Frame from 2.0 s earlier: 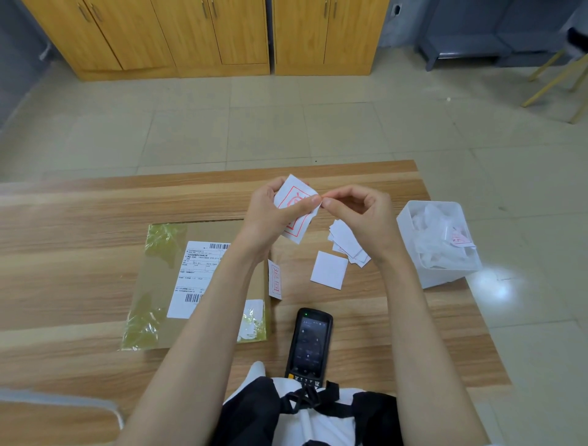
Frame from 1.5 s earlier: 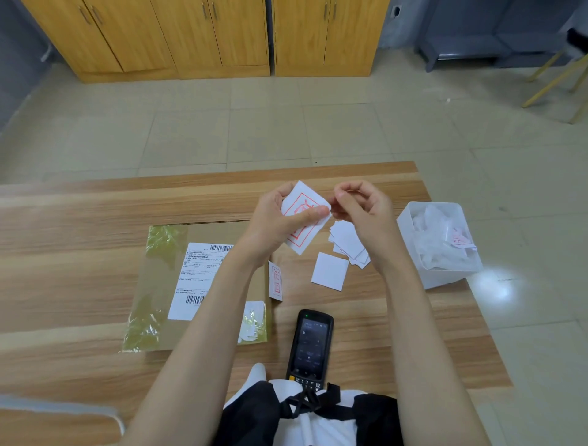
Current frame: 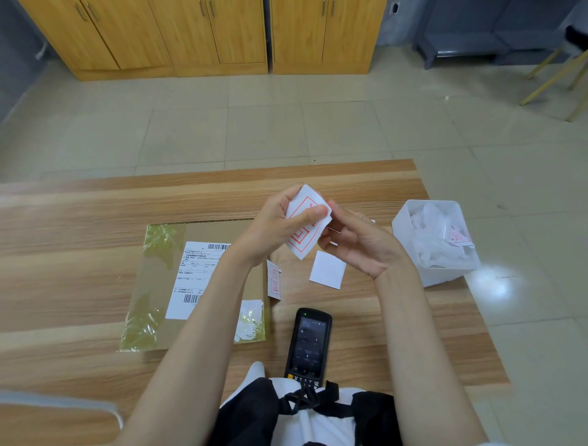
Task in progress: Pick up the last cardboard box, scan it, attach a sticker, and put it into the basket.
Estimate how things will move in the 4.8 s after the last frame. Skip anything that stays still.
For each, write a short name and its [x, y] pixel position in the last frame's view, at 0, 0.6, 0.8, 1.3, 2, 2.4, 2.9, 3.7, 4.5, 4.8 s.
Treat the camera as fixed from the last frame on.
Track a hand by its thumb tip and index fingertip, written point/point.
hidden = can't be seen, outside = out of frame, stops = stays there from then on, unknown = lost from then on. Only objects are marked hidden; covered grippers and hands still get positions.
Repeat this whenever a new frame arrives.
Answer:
white sticker with red characters: [307, 221] [305, 222] [305, 214] [323, 187] [324, 192] [326, 191] [329, 192] [324, 185] [328, 182] [327, 187]
left hand: [326, 207]/[324, 207] [323, 206]/[322, 208] [322, 203]/[301, 190] [321, 196]/[327, 191] [317, 192]/[327, 187] [319, 194]/[329, 187] [317, 198]/[326, 187] [314, 195]/[320, 196] [313, 193]/[322, 187] [319, 201]/[327, 190]
right hand: [325, 203]/[316, 210] [320, 201]/[308, 206] [323, 200]/[314, 204] [326, 195]/[316, 195] [324, 193]/[319, 190] [327, 194]/[319, 191] [322, 198]/[315, 200] [318, 198]/[314, 208] [321, 193]/[318, 193] [325, 196]/[323, 197]

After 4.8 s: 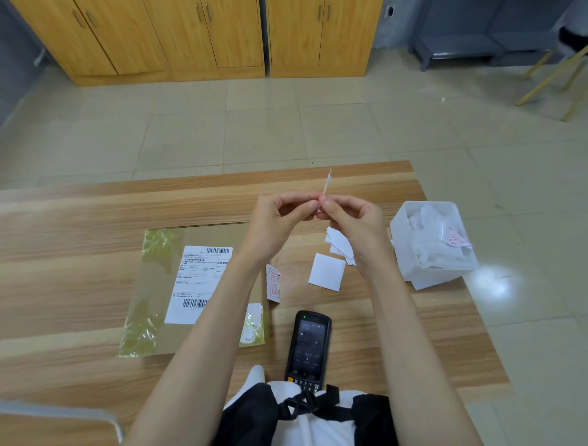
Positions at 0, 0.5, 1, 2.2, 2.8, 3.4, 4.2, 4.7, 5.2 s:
white sticker with red characters: [324, 190] [323, 193] [331, 192] [329, 199] [320, 206] [349, 209] [377, 209] [343, 221] [252, 288]
white sticker backing paper: hidden hidden hidden [332, 198] [328, 204] [445, 234] [440, 232] hidden hidden
left hand: [317, 204]/[324, 193] [315, 202]/[323, 193] [316, 203]/[321, 190] [318, 203]/[328, 201] [310, 201]/[314, 194] [329, 205]/[343, 201] [364, 218]/[365, 202] [329, 229]/[326, 214] [233, 291]/[213, 287]
right hand: [322, 199]/[320, 200] [320, 197]/[320, 195] [323, 196]/[319, 194] [324, 201]/[318, 208] [325, 208]/[323, 215] [450, 241]/[445, 240] [443, 240]/[460, 219] [356, 219]/[361, 211] [269, 283]/[270, 280]

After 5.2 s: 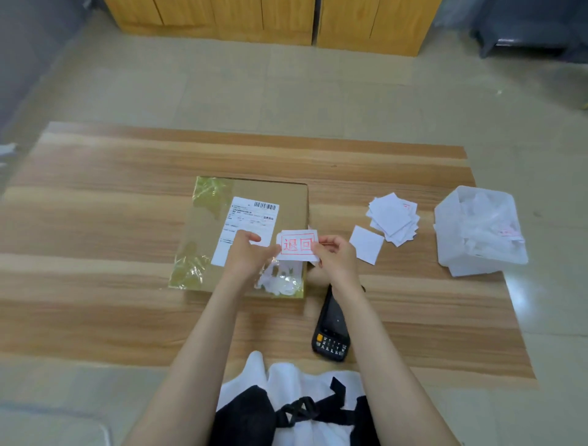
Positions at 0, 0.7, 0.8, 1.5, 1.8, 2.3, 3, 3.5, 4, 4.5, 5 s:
white sticker with red characters: [298, 246] [278, 274] [278, 274] [281, 274] [250, 273] [79, 370] outside outside outside outside outside
taped cardboard box with shipping label: [243, 236] [243, 236] [243, 236] [243, 237] [195, 245] outside outside outside outside outside outside
left hand: [280, 244]/[260, 238] [257, 274]/[238, 266] [258, 275]/[238, 262] [239, 282]/[181, 251] [202, 299]/[128, 282] [35, 445]/outside outside outside outside outside outside
right hand: [314, 243]/[315, 240] [292, 271]/[309, 258] [289, 270]/[302, 255] [279, 295]/[293, 250] [257, 295]/[255, 242] [96, 395]/[69, 333] outside outside outside outside outside

